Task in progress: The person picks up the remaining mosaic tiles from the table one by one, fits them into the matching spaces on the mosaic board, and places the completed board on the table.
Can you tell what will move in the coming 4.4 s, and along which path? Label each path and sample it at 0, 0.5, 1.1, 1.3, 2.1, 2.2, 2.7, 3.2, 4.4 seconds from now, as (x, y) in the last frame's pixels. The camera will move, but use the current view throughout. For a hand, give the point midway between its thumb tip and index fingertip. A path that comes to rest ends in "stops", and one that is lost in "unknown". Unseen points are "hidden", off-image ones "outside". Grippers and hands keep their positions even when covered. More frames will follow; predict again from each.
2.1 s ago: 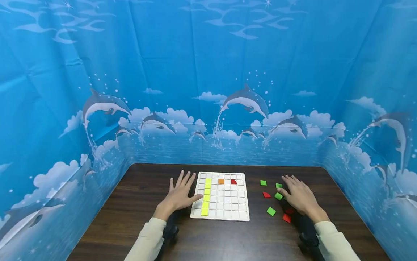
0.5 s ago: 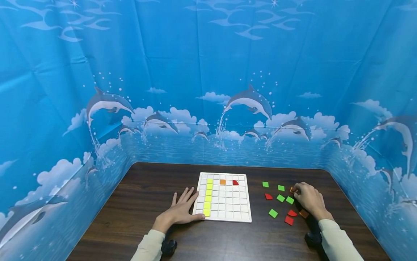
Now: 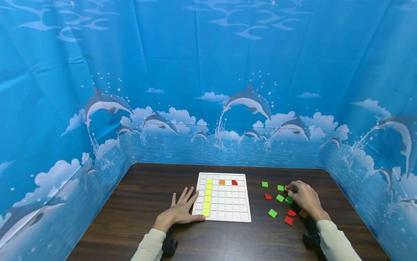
orange square tile: (287, 188) (272, 184) (249, 185) (243, 185) (233, 182) (233, 182) (229, 180) stops
right hand: (283, 192) (268, 189) (245, 189) (239, 190) (229, 185) (228, 185) (224, 183) stops

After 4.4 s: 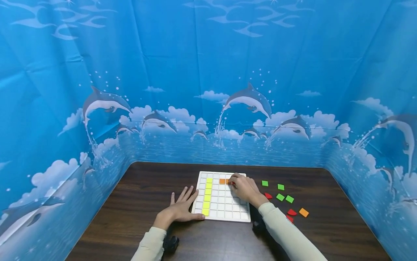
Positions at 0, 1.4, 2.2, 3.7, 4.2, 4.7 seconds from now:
orange square tile: (304, 212) hidden (303, 212) (275, 197) (257, 192) (243, 189)
right hand: (224, 185) (266, 196) (297, 215) (272, 202) (254, 197) (240, 193)

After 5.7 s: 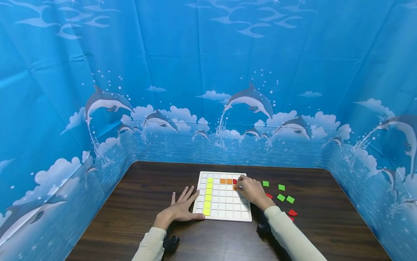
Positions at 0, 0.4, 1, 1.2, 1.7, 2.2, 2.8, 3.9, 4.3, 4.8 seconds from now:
red quarter-circle tile: (293, 212) (293, 212) (293, 212) (293, 212) (293, 212) (293, 212) (291, 213) (292, 208) (292, 206) (285, 203)
right hand: (231, 190) (231, 191) (232, 192) (234, 192) (250, 188) (271, 194) (286, 215) (288, 210) (286, 210) (280, 206)

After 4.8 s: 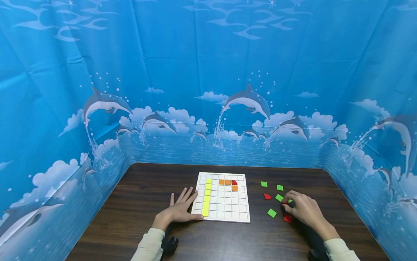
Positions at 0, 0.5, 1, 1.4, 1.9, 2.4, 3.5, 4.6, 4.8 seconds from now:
red quarter-circle tile: (283, 203) (271, 198) (258, 197) (250, 197) (241, 196) (236, 193) stops
right hand: (278, 206) (267, 202) (254, 199) (245, 199) (236, 197) (230, 197) (231, 199) (255, 198) (263, 201)

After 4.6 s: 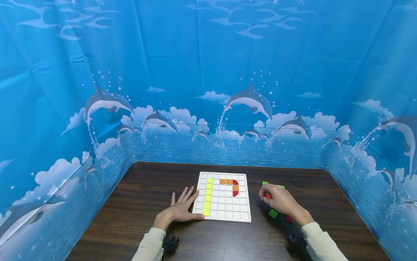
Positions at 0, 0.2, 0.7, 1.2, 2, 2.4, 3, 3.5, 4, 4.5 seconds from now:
red square tile: (289, 219) (289, 219) (289, 219) (288, 219) (288, 219) (287, 217) (274, 208) (264, 203) (254, 199) (246, 195)
right hand: (257, 198) (264, 201) (280, 214) (284, 224) (285, 224) (284, 222) (272, 213) (261, 207) (251, 203) (243, 200)

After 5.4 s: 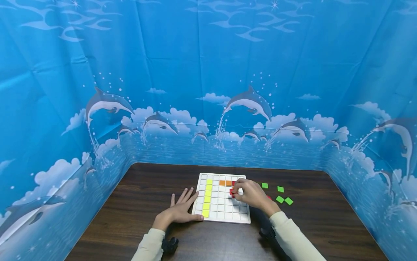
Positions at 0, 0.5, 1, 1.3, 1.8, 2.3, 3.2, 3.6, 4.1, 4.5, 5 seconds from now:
red quarter-circle tile: (269, 198) (269, 198) (269, 198) (269, 198) (269, 198) (269, 198) (267, 197) (267, 197) (266, 197) (264, 197) (259, 193)
right hand: (229, 196) (225, 196) (225, 198) (225, 198) (226, 198) (231, 199) (259, 196) (263, 199) (263, 199) (262, 199) (256, 197)

